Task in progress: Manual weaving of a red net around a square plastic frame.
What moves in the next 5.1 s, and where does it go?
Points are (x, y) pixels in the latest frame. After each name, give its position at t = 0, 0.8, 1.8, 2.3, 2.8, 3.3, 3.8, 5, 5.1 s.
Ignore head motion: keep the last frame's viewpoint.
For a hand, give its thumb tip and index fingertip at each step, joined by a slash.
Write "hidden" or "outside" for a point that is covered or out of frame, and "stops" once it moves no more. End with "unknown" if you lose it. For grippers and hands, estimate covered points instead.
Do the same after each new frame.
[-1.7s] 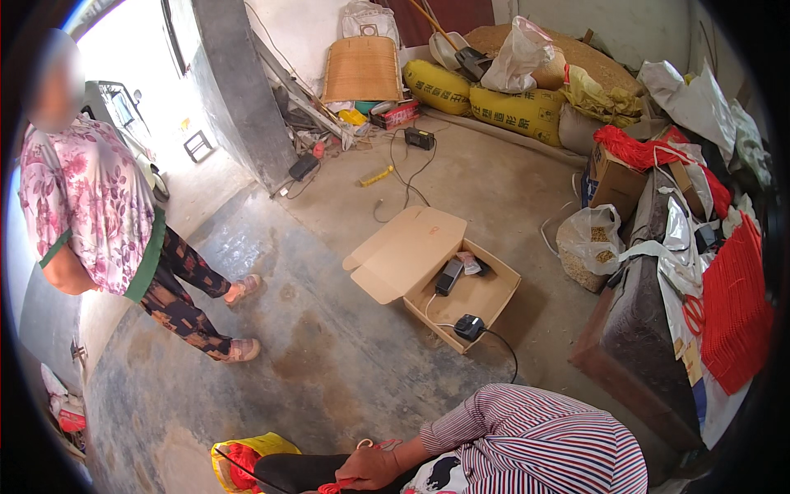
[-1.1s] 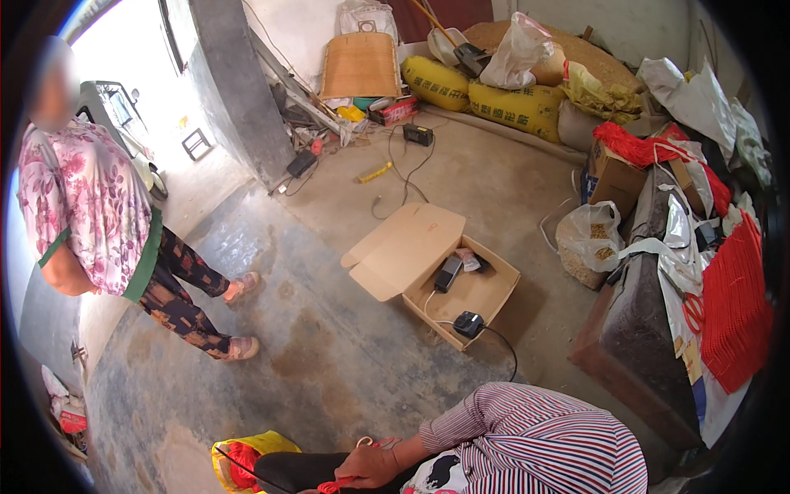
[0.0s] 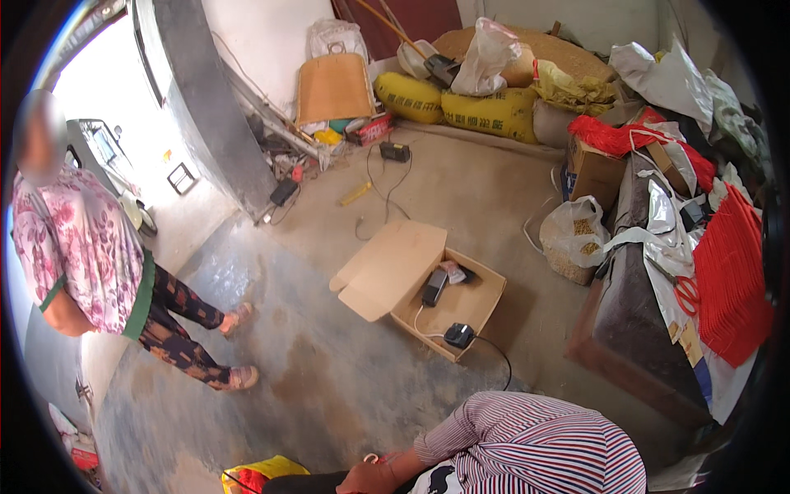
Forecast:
square red and black plastic frame: (239, 484) outside outside outside outside outside outside outside outside
right hand: outside outside (358, 493)/(353, 489) (356, 493)/(351, 488) outside outside outside outside outside

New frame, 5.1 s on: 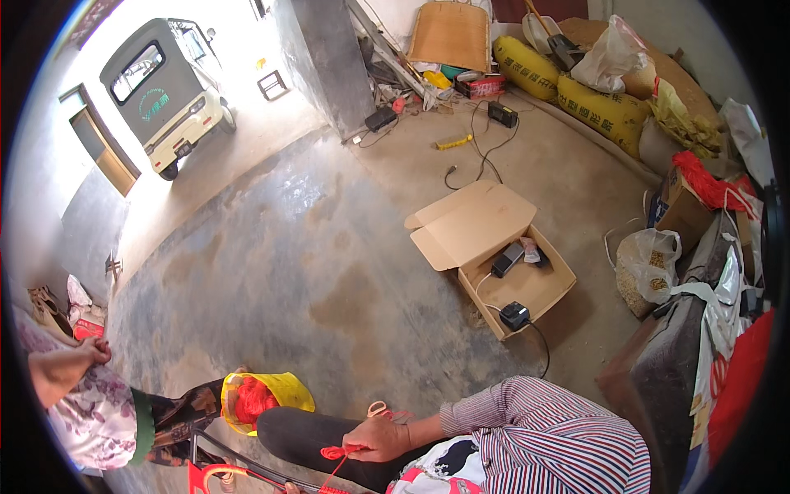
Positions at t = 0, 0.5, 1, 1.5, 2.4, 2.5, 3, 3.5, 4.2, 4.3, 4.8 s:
square red and black plastic frame: (238, 480) outside outside outside outside outside outside outside outside outside outside
small bundle of red cord: (336, 452) (354, 449) (339, 443) (252, 411) (244, 490) outside (247, 488) (253, 477) (257, 476) (257, 472) (262, 488)
left hand: (290, 482)/(298, 488) outside outside (287, 492)/(295, 489) (322, 481)/(335, 478) (323, 480)/(339, 479) (308, 481)/(324, 479) (309, 474)/(316, 464) (306, 476)/(319, 472) (306, 475)/(319, 470) outside/(330, 493)
right hand: (353, 457)/(352, 449) (364, 456)/(366, 451) (354, 447)/(354, 447) (260, 411)/(267, 408) (247, 488)/(256, 484) (252, 493)/(260, 488) (253, 486)/(258, 483) (261, 480)/(263, 479) (262, 469)/(266, 471) (262, 465)/(266, 468) (267, 486)/(272, 481)

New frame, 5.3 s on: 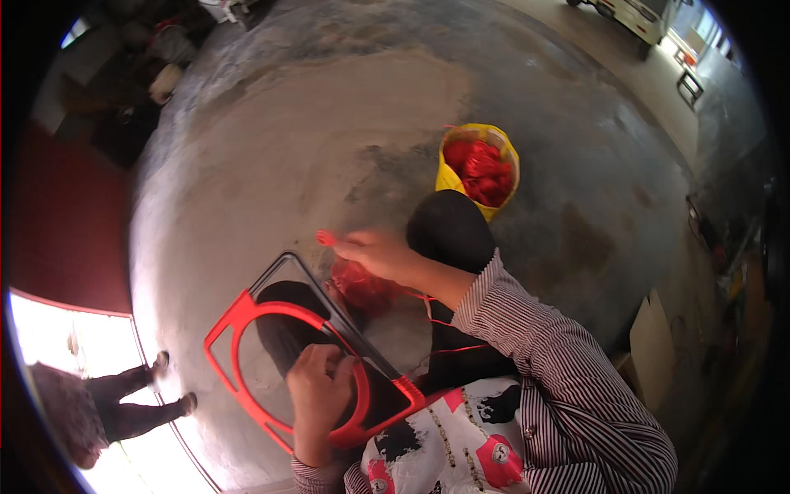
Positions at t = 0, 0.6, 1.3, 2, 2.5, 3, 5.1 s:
small bundle of red cord: (330, 240) (375, 192) hidden hidden hidden hidden hidden
left hand: (342, 361)/(330, 347) (341, 291)/(333, 277) (359, 289)/(352, 285) (362, 289)/(355, 284) (364, 290)/(357, 284) (367, 289)/(360, 283) (369, 289)/(363, 287)
right hand: (337, 248)/(340, 258) (370, 213)/(371, 221) (382, 307)/(385, 296) (380, 299)/(383, 295) (381, 299)/(383, 295) (383, 298)/(384, 295) (377, 308)/(369, 300)

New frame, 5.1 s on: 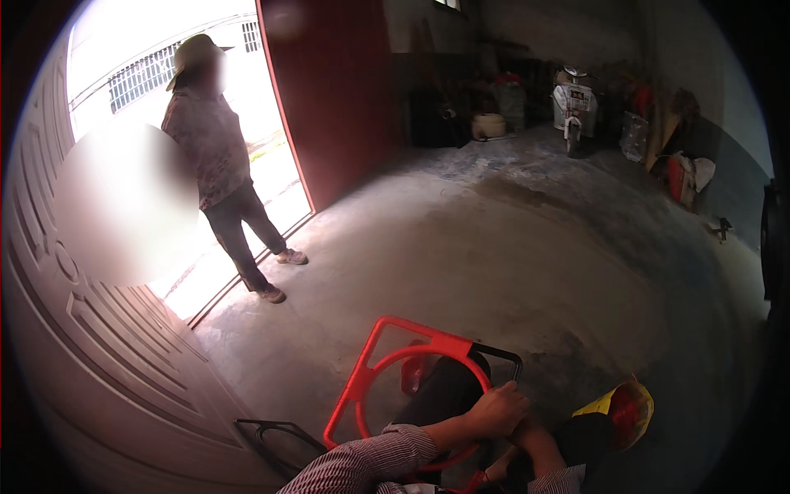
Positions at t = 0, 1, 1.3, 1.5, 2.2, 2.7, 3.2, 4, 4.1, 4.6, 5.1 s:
left hand: (519, 415)/(518, 411) (520, 415)/(518, 410) (513, 413)/(511, 408) (515, 412)/(515, 406) (513, 413)/(513, 406) (511, 415)/(513, 407) (511, 414)/(514, 407) (510, 411)/(519, 387) (513, 412)/(521, 391) (506, 414)/(515, 396) (508, 412)/(513, 396)

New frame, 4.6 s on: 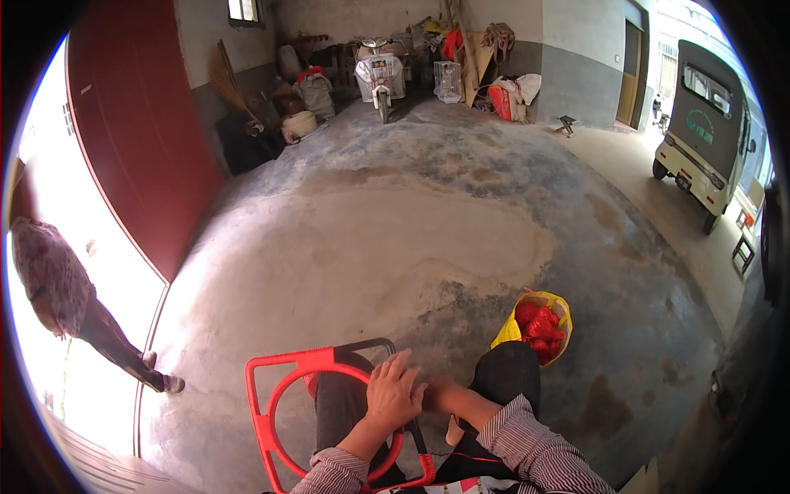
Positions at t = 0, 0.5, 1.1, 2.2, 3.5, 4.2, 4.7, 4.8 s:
left hand: (420, 387)/(417, 368) (420, 385)/(415, 369) (421, 384)/(415, 368) (434, 381)/(426, 367) (438, 385)/(433, 365) (428, 378)/(422, 363) stops
right hand: (419, 408)/(419, 397) (417, 398)/(415, 395) (417, 411)/(420, 397) (433, 395)/(431, 387) (421, 392)/(411, 377) (423, 388)/(414, 369) (435, 382)/(431, 372) (437, 385)/(433, 375)

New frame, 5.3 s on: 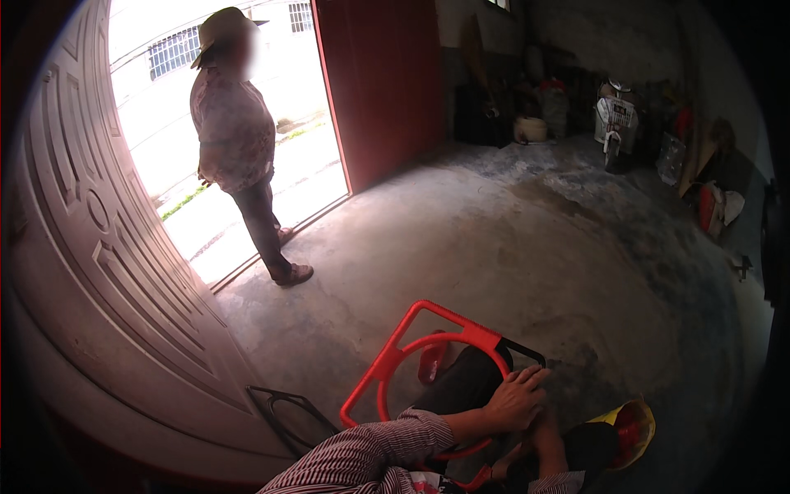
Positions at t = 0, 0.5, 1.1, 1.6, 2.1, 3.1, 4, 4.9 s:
right hand: (520, 432)/(525, 412) (519, 429)/(525, 414) (517, 433)/(524, 415) (519, 416)/(523, 410) (517, 418)/(521, 405) (517, 426)/(521, 417) (519, 422)/(522, 414) (512, 421)/(515, 412)

